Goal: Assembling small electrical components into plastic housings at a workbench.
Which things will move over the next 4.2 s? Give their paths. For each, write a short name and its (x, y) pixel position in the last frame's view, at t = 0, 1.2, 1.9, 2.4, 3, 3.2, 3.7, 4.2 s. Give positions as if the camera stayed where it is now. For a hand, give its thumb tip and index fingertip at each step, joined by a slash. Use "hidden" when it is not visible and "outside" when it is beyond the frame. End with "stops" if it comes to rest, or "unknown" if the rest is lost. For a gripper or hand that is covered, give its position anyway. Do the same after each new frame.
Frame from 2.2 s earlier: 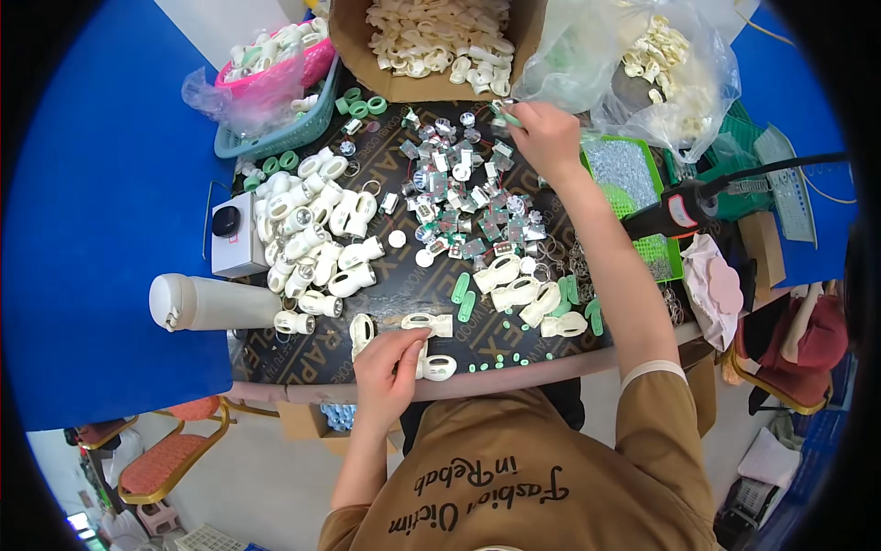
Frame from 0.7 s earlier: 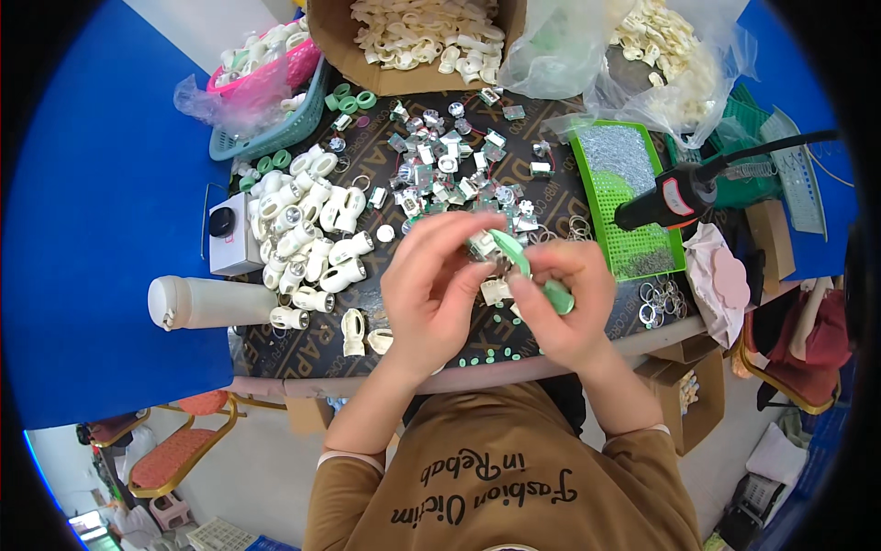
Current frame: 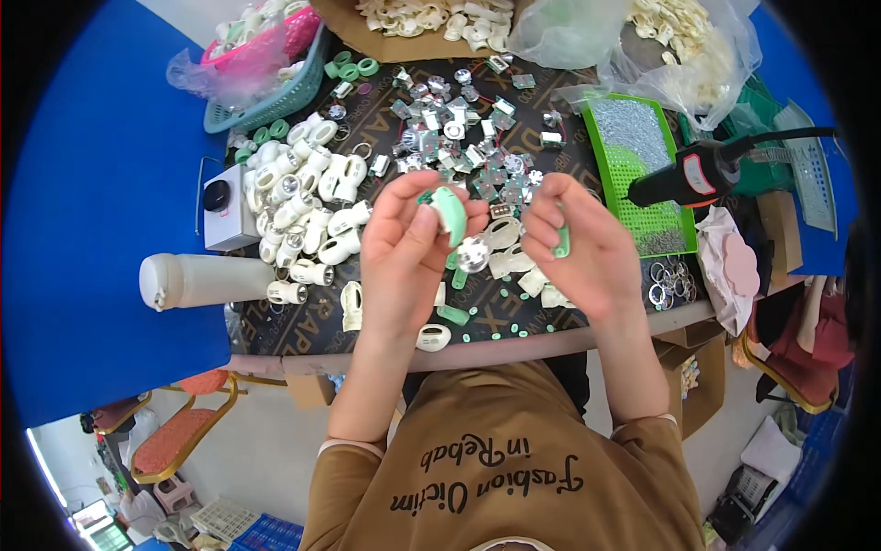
green cover with LED module: (453, 223) (453, 305) (444, 307) (436, 336) (432, 335) (433, 334) (438, 313) (426, 278)
green oval cover: (562, 241) (516, 273) (500, 298) (501, 329) (499, 333) (499, 332) (496, 311) (523, 239)
left hand: (424, 206)/(435, 176) (496, 288)/(491, 272) (483, 308)/(487, 293) (481, 336)/(481, 313) (482, 334)/(479, 318) (483, 331)/(480, 318) (481, 316)/(476, 304) (454, 275)/(452, 248)
right hand: (582, 191)/(553, 188) (537, 257)/(539, 247) (509, 297)/(541, 277) (514, 349)/(523, 349) (516, 343)/(526, 347) (518, 337)/(523, 342) (503, 326)/(526, 274) (526, 255)/(536, 237)

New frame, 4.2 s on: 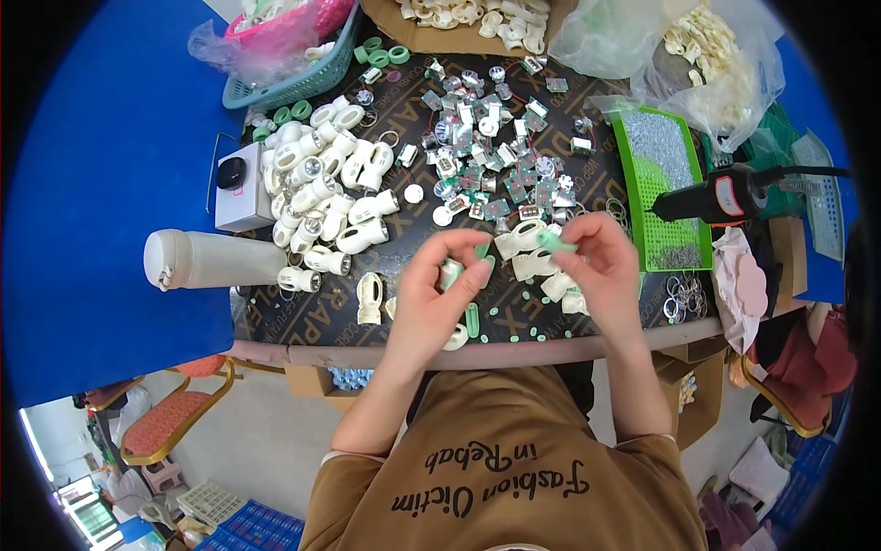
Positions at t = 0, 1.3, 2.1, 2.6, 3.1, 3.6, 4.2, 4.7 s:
green cover with LED module: (450, 274) (483, 130) stops
green oval cover: (555, 242) (548, 140) stops
green oval cover: (472, 320) (472, 320) (534, 272) (602, 183) (631, 275) (607, 297) (576, 323) (576, 323)
green oval cover: (479, 251) (479, 251) (479, 251) (479, 251) (487, 253) (617, 245) stops
green oval cover: (486, 269) (486, 269) (486, 269) (486, 269) (486, 269) (486, 269) (492, 272) (632, 285)
white housing half: (574, 302) (574, 302) (574, 302) (574, 302) (574, 302) (574, 302) (621, 294) (624, 304)
left hand: (481, 273)/(481, 245) (410, 293)/(411, 288) (437, 304)/(433, 283) (458, 292)/(452, 261) (487, 262)/(486, 229) (610, 253)/(610, 216) (481, 284)/(482, 266) (598, 319)/(606, 282)
right hand: (555, 258)/(567, 241) (536, 333)/(536, 328) (568, 270)/(559, 267) (615, 188)/(617, 186) (644, 292)/(645, 282) (597, 317)/(601, 303) (637, 296)/(627, 289) (623, 318)/(628, 306)

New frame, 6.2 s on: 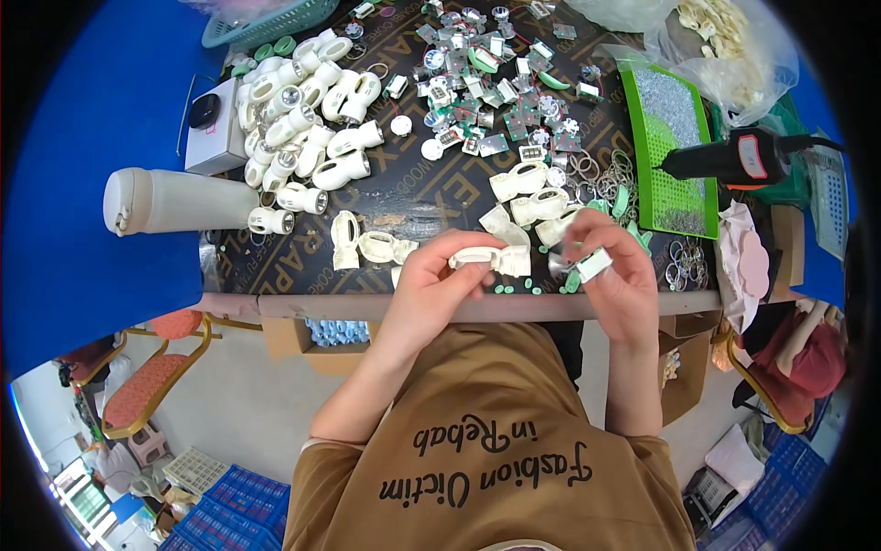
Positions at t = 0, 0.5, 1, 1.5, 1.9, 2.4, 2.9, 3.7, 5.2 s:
white housing half: (491, 260) (505, 326) (487, 355) (499, 378) (502, 376) (503, 369) (505, 372) (509, 369) (493, 388)
LED module with reflector: (589, 264) (564, 327) (524, 351) (515, 378) (520, 367) (513, 364) (513, 367) (514, 364) (497, 374)
left hand: (484, 267)/(500, 249) (494, 322)/(516, 305) (484, 367)/(486, 331) (502, 391)/(505, 344) (504, 389)/(501, 343) (506, 384)/(504, 335) (508, 385)/(508, 340) (507, 381)/(513, 333) (504, 370)/(520, 366)
right hand: (604, 268)/(587, 236) (580, 323)/(554, 308) (531, 365)/(534, 331) (528, 385)/(533, 382) (530, 375)/(535, 364) (529, 374)/(529, 362) (528, 375)/(528, 363) (526, 371)/(528, 360) (548, 357)/(546, 349)

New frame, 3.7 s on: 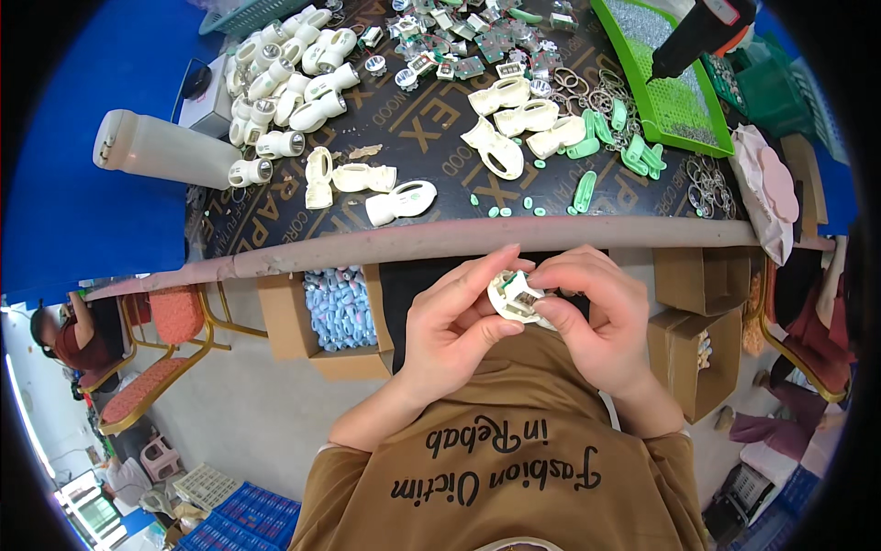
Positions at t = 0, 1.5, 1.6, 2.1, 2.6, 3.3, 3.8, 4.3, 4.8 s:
white housing half: (515, 299) (498, 333) (496, 333) (505, 307) (496, 298) (500, 304) (489, 333) (493, 332) (505, 362)
LED module with reflector: (522, 293) (503, 318) (496, 319) (517, 301) (506, 298) (499, 315) (498, 332) (500, 329) (507, 358)
left hand: (517, 324)/(515, 248) (511, 310)/(533, 307) (511, 308)/(524, 305) (512, 316)/(523, 290) (503, 301)/(503, 289) (507, 324)/(507, 278) (505, 354)/(507, 300) (505, 342)/(499, 284) (495, 363)/(512, 303)
right hand: (539, 304)/(539, 282) (566, 292)/(562, 274) (560, 271)/(549, 259) (553, 279)/(552, 271) (532, 299)/(534, 289) (527, 301)/(530, 293) (514, 335)/(537, 308) (515, 334)/(526, 305) (566, 283)/(566, 270)

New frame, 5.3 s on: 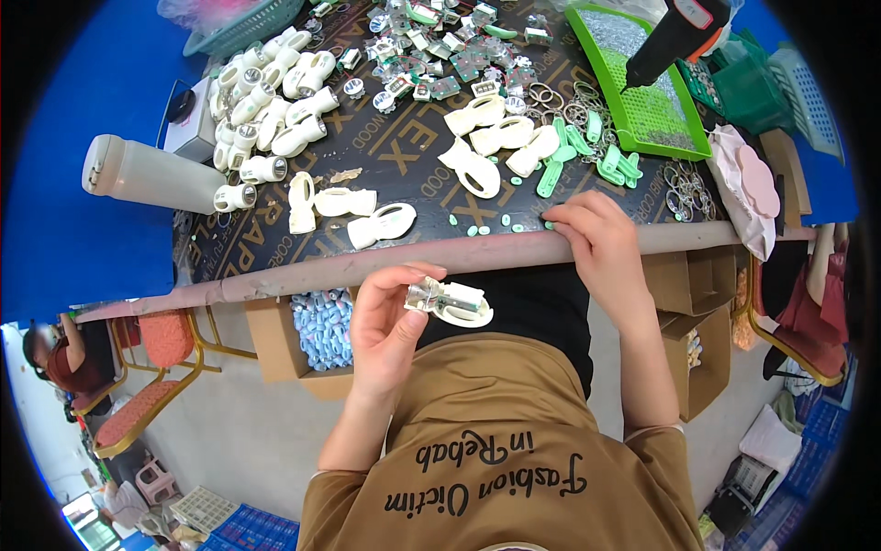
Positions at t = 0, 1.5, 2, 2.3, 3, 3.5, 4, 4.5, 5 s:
white housing half: (454, 303) (479, 227) (483, 231) (480, 240) (478, 264) (489, 266) stops
LED module with reflector: (449, 296) (476, 232) (481, 234) (474, 243) (472, 265) stops
white housing half: (344, 202) (344, 202) (344, 202) (344, 202) (344, 202) (335, 203) (370, 133) (357, 189) (357, 189)
white housing half: (475, 116) (475, 116) (475, 116) (475, 116) (475, 116) (475, 116) (475, 116) (475, 116) (486, 98)
small green button: (548, 225) (484, 237) (486, 240) hidden hidden hidden hidden hidden hidden
left hand: (424, 316)/(418, 277) (476, 262)/(461, 241) (473, 266)/(458, 239) (465, 274)/(449, 249) (455, 288)/(444, 262) (464, 292)/(456, 264) (466, 290)/(459, 262) (461, 288)/(452, 260) (459, 289)/(452, 261)
right hand: (568, 224)/(559, 212) (502, 245)/(501, 236) (507, 251)/(498, 241) (549, 245)/(542, 223) (511, 152)/(495, 137) (360, 208)/(350, 179) (386, 150)/(350, 123) (458, 108)/(445, 97) (503, 97)/(488, 74)

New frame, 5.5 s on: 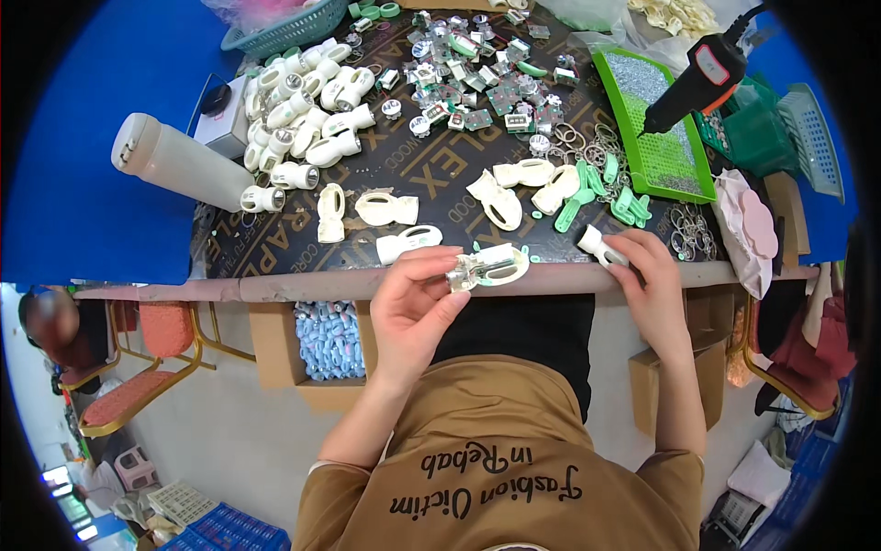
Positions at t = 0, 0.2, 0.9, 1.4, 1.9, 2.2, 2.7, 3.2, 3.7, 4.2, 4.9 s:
white housing half: (491, 267) (507, 285) (512, 296) (512, 295) (509, 295) (497, 361) (481, 343) (466, 331) (463, 321) (483, 286) (470, 293)
LED module with reflector: (483, 267) (497, 285) (475, 292) (476, 294) hidden hidden hidden hidden hidden hidden hidden
white housing half: (602, 247) (603, 250) (504, 281) (505, 283) (510, 286) (505, 357) (491, 340) (473, 328) (465, 317) (482, 281) (473, 287)
metal key ring with chain: hidden hidden hidden hidden hidden hidden hidden hidden (571, 145) (558, 265) (528, 301)
left hand: (463, 296)/(453, 264) (479, 312)/(472, 276) (489, 323)/(430, 246) (489, 324)/(436, 253) (484, 318)/(486, 288) (499, 351)/(504, 297) (489, 325)/(509, 313) (478, 316)/(495, 302) (484, 321)/(487, 291) (516, 293)/(499, 251) (509, 305)/(482, 258)
right hand: (619, 261)/(617, 239) (619, 261)/(614, 238) (559, 281)/(540, 261) (558, 283)/(536, 263) (536, 292)/(520, 262) (520, 349)/(499, 335) (590, 137)/(585, 134) (578, 131)/(572, 121) (583, 139)/(575, 138) (570, 248)/(546, 248) (525, 314)/(528, 292)

